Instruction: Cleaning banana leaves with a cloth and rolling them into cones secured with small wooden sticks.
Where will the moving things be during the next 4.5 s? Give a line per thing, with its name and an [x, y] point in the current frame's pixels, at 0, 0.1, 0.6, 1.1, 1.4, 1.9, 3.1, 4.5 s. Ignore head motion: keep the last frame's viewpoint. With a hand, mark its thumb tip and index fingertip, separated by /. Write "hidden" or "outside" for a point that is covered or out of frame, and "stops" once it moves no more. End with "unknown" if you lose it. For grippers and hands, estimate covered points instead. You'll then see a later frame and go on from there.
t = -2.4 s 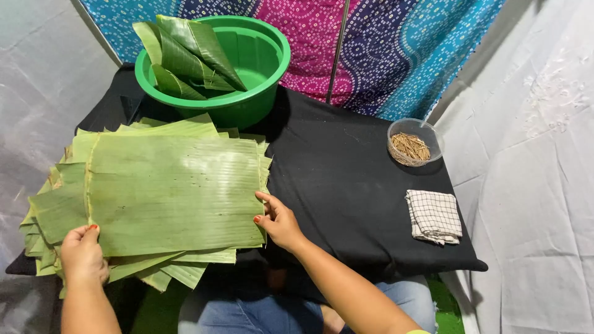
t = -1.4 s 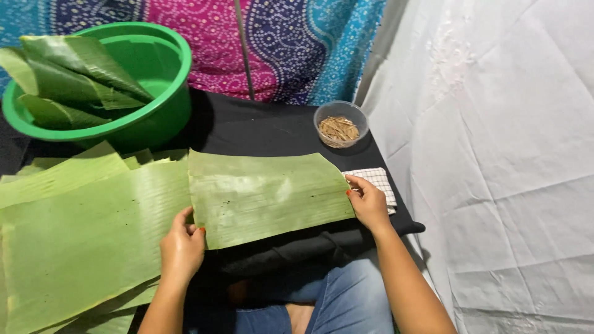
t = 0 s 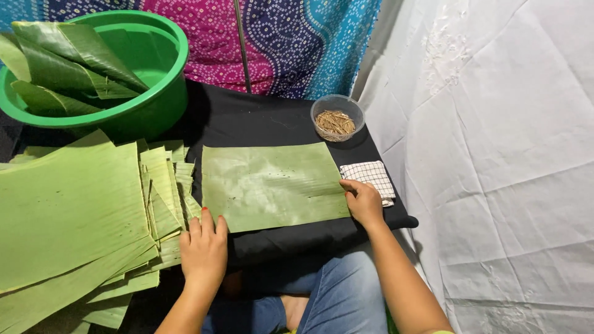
white checkered cloth: [369, 179] [369, 179] [361, 179] [267, 198] [223, 213] [334, 188] [311, 188] [312, 188]
left hand: [215, 233]/[215, 217] [214, 232]/[213, 221] [222, 241]/[221, 229] [223, 244]/[223, 233] [228, 248]/[226, 236] [224, 248]/[223, 233] [226, 251]/[224, 236] [232, 245]/[229, 236]
right hand: [349, 195]/[343, 183] [347, 194]/[346, 178] [370, 187]/[370, 171] [287, 202]/[274, 181] [228, 233]/[221, 216] [339, 202]/[333, 184] [312, 202]/[312, 185] [314, 200]/[313, 185]

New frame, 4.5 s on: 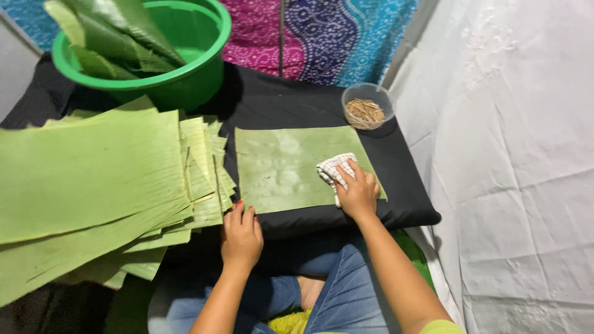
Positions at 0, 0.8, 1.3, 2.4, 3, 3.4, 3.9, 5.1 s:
white checkered cloth: [336, 173] [337, 171] [337, 171] [300, 167] [274, 153] [287, 153] [295, 140] [315, 180]
left hand: [256, 218]/[253, 209] [261, 206]/[250, 209] [249, 202]/[250, 193] [249, 204]/[252, 194] [249, 205]/[248, 189] stops
right hand: [336, 185]/[337, 170] [337, 186]/[339, 169] [338, 186]/[338, 171] [311, 181]/[302, 162] [286, 169]/[275, 148] [298, 162]/[287, 148] [305, 147]/[296, 136] [328, 190]/[313, 176]

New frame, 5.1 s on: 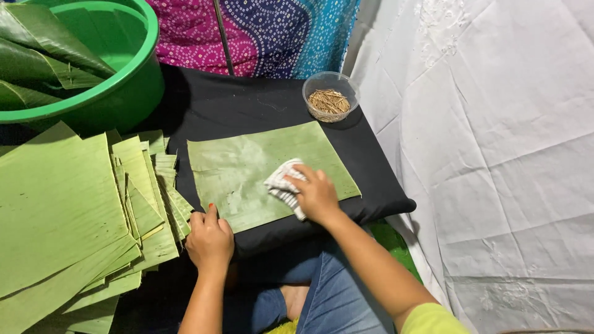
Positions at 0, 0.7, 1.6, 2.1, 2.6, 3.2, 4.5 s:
banana leaf sheet: [268, 175] [268, 175] [268, 175] [268, 175] [279, 180] [278, 202] [286, 187]
white checkered cloth: [286, 184] [278, 199] [258, 180] [326, 159] [366, 156] [379, 159] [379, 159]
left hand: [218, 222]/[215, 208] [215, 225]/[212, 210] [216, 225]/[214, 209] [220, 225]/[214, 212] [242, 251]/[242, 219] [221, 214]/[221, 213] [228, 211]/[199, 183]
right hand: [302, 192]/[284, 179] [296, 209]/[277, 196] [274, 188]/[258, 176] [337, 168]/[327, 153] [367, 168]/[371, 144] [356, 210]/[345, 198] [354, 171]/[355, 153]

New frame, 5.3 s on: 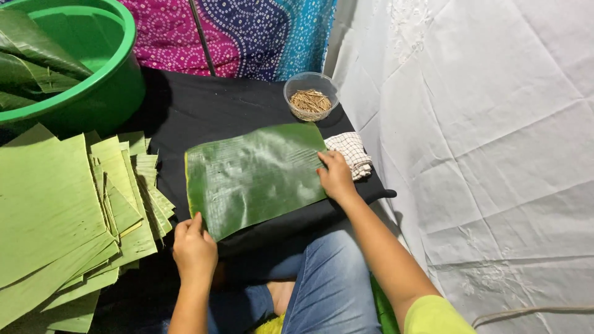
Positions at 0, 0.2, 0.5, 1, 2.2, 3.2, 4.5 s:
white checkered cloth: [349, 154] [340, 147] [341, 157] [252, 172] [300, 161] [299, 153] [216, 150]
left hand: [202, 231]/[199, 217] [197, 232]/[196, 221] [192, 238]/[182, 225] [191, 242]/[190, 232] [197, 234]/[192, 211] [195, 230]/[186, 203] [198, 228]/[194, 208]
right hand: [320, 171]/[319, 154] [337, 156]/[334, 146] [349, 158]/[345, 153] [270, 167]/[266, 158] [307, 166]/[301, 158] [306, 159]/[300, 152] [229, 163]/[217, 153]

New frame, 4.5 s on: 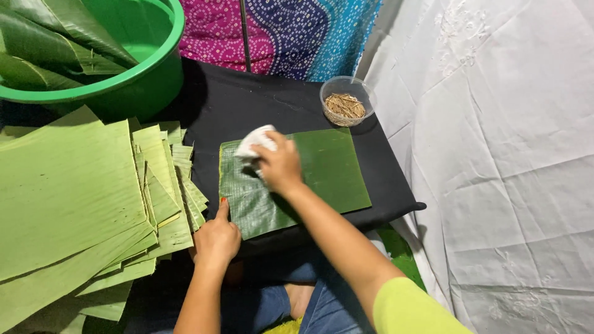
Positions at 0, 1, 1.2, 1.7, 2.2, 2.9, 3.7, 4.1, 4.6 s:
white checkered cloth: [256, 148] [311, 153] [245, 197] [336, 177] [259, 207] [348, 195] [292, 165] [354, 160] [385, 180]
right hand: [262, 161]/[252, 150] [315, 154]/[310, 147] [244, 200]/[235, 192] [340, 182]/[331, 171] [266, 209]/[253, 200] [350, 197]/[346, 186] [294, 167]/[288, 157] [357, 160]/[353, 150] [385, 182]/[381, 171]

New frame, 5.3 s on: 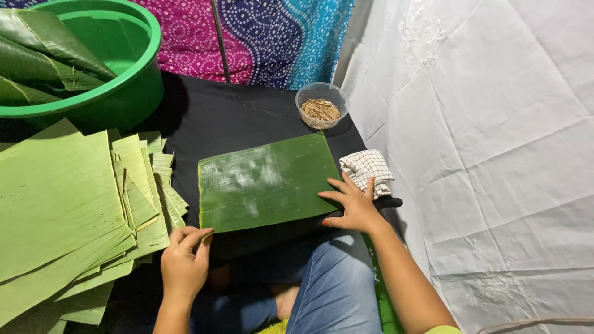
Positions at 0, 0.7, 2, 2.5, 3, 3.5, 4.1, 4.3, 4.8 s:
banana leaf sheet: [269, 184] [261, 201] [272, 197] [269, 196] [272, 191] [278, 190] [287, 181] [288, 181] [292, 180]
left hand: [208, 239]/[210, 234] [162, 213]/[163, 204] [203, 197]/[196, 186] [214, 216]/[203, 196] [209, 235]/[208, 227] [286, 221]/[252, 194] [289, 223]/[291, 192] [295, 232]/[299, 201] [323, 222]/[323, 211]
right hand: [325, 227]/[321, 196] [354, 179]/[348, 173] [317, 163]/[323, 144] [306, 175]/[303, 170] [324, 167]/[318, 161] [320, 171]/[314, 164] [299, 169]/[294, 167] [299, 177]/[300, 176] [302, 174]/[302, 170]

